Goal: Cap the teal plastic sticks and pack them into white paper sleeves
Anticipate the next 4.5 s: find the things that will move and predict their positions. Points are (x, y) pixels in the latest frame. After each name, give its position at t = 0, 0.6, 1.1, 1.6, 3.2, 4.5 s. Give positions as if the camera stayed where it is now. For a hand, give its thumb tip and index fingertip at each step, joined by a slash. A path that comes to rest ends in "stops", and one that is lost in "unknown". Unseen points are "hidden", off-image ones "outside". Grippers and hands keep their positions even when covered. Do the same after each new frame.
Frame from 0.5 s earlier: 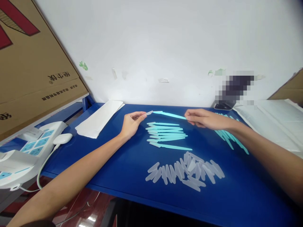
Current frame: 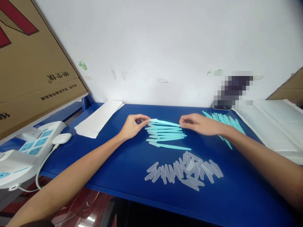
bunch of teal plastic sticks: (166, 134) (164, 134) (163, 130) (170, 112) (165, 101) hidden
white paper sleeve: (99, 119) (99, 119) (100, 118) (97, 92) (148, 104) (295, 122)
left hand: (151, 121)/(151, 121) (111, 102)/(110, 112) (116, 113)/(105, 103) (108, 94)/(95, 81) (141, 100)/(148, 97) (145, 103)/(149, 110)
right hand: (179, 125)/(184, 129) (164, 149)/(158, 126) (166, 139)/(166, 133) (166, 119)/(166, 117) (158, 101)/(155, 94) outside

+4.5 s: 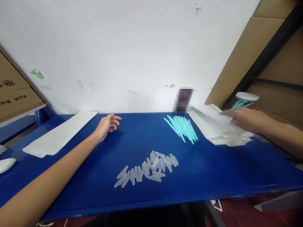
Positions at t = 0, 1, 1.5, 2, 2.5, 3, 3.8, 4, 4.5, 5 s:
white paper sleeve: (214, 119) (191, 125) stops
bunch of teal plastic sticks: hidden hidden (183, 127) (169, 127) (137, 134) (143, 138) (138, 136) stops
left hand: (116, 113)/(121, 120) (105, 126)/(107, 130) (107, 127)/(107, 131) (107, 123)/(109, 128) (114, 122)/(116, 129) (141, 144)/(146, 130) (117, 129)/(123, 128) (121, 132)/(115, 139) (133, 148)/(137, 141) (129, 147)/(132, 141)
right hand: (235, 115)/(224, 114) (185, 121)/(191, 124) (184, 126)/(192, 129) (167, 128)/(171, 130) (135, 137)/(139, 132) (149, 130)/(154, 130) (147, 140)/(146, 134) (142, 137)/(143, 134) (143, 135)/(145, 135) (142, 140)/(144, 135)

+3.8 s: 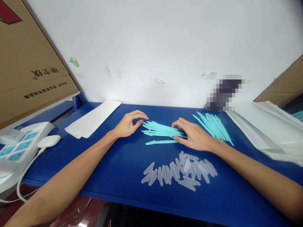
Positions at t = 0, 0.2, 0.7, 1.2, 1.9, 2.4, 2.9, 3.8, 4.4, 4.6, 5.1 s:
bunch of teal plastic sticks: (164, 131) (163, 130) (162, 131) (163, 132) (161, 134) stops
left hand: (143, 121)/(148, 120) (147, 123)/(140, 130) (159, 142)/(162, 136) (155, 141)/(157, 135) (152, 131)/(152, 123) (142, 118)/(136, 126) (144, 128)/(148, 128) (147, 133)/(150, 131) (153, 135)/(159, 129) (156, 138)/(161, 132) (152, 135)/(155, 127)
right hand: (174, 137)/(173, 130) (170, 133)/(169, 129) (170, 131)/(171, 130) (168, 136)/(169, 130) (168, 135)/(169, 127) (169, 131)/(170, 128) (170, 134)/(164, 133) (170, 134)/(165, 133) (170, 133)/(166, 132) (170, 133)/(166, 131) (172, 128)/(166, 126)

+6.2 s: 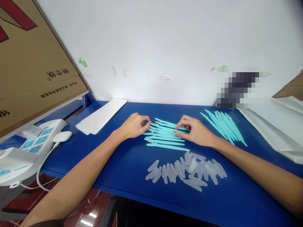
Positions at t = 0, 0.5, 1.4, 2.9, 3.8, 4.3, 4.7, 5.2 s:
bunch of teal plastic sticks: (165, 134) (165, 134) (167, 132) (166, 128) stops
teal plastic stick: (168, 147) (168, 147) (168, 147) (168, 147) (169, 141) (184, 133) (185, 131) (179, 130)
translucent plastic cap: (153, 165) (153, 165) (153, 165) (153, 165) (154, 167) (147, 154) (154, 152) (161, 126)
translucent plastic cap: (152, 174) (152, 174) (152, 174) (152, 174) (152, 174) (151, 160) (155, 161) (155, 161)
left hand: (150, 123)/(150, 126) (151, 122)/(149, 126) (161, 138)/(166, 128) (159, 148)/(164, 121) (170, 161)/(164, 160) (159, 158)/(153, 156) (153, 155)/(150, 152) (160, 128)/(159, 128)
right hand: (174, 134)/(177, 131) (177, 131)/(179, 134) (175, 129)/(169, 124) (178, 138)/(170, 136) (183, 144)/(187, 145) (196, 143)/(205, 147) (196, 139)/(202, 143) (197, 136)/(195, 136)

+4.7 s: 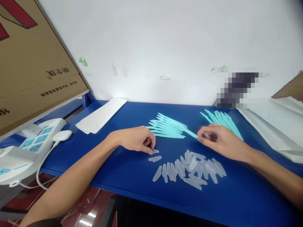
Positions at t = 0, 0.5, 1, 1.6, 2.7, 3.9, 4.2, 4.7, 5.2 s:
teal plastic stick: (185, 130) (179, 129) (179, 129) (174, 138) (175, 147) stops
translucent plastic cap: (154, 151) (161, 125) (163, 126) hidden (159, 147) stops
teal plastic stick: hidden hidden hidden hidden (182, 120) (179, 122) (179, 122) (178, 122) (171, 139)
translucent plastic cap: (155, 159) (155, 159) (155, 159) (155, 159) (154, 115) (153, 110) (150, 110) (156, 114) (158, 142)
left hand: (153, 154)/(150, 151) (161, 127)/(159, 127) (162, 126)/(163, 127) (166, 138)/(165, 139) (153, 117)/(152, 119) (154, 110)/(155, 110) (154, 113)/(153, 113) (156, 114)/(156, 115) (157, 117)/(154, 118)
right hand: (196, 138)/(202, 142) (197, 135)/(195, 136) (199, 134)/(195, 135) (190, 141)/(187, 142) (200, 127)/(199, 128) (199, 132)/(194, 130) (199, 132)/(194, 130) (200, 131)/(194, 129) (192, 137)/(186, 137)

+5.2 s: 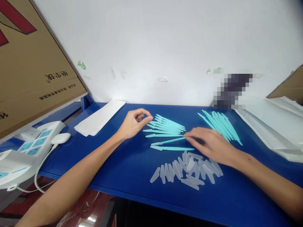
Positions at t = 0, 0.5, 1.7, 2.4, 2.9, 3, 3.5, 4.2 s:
teal plastic stick: (164, 136) (166, 135) (177, 130) (176, 129) (176, 128) (176, 128) (176, 127) (171, 138)
translucent plastic cap: (155, 175) (155, 175) (152, 128) (156, 128) (156, 127) (156, 127) (155, 126) (156, 136)
left hand: (155, 118)/(152, 120) (167, 165)/(162, 157) (151, 131)/(150, 130) (153, 131)/(152, 130) (153, 129)/(153, 129) (153, 129)/(153, 129) (152, 127)/(151, 127) (156, 138)/(155, 138)
right hand: (189, 138)/(184, 138) (185, 137)/(182, 138) (195, 131)/(198, 134) (197, 130)/(199, 133) (198, 129)/(200, 133) (198, 129)/(200, 133) (199, 129)/(201, 133) (187, 136)/(186, 138)

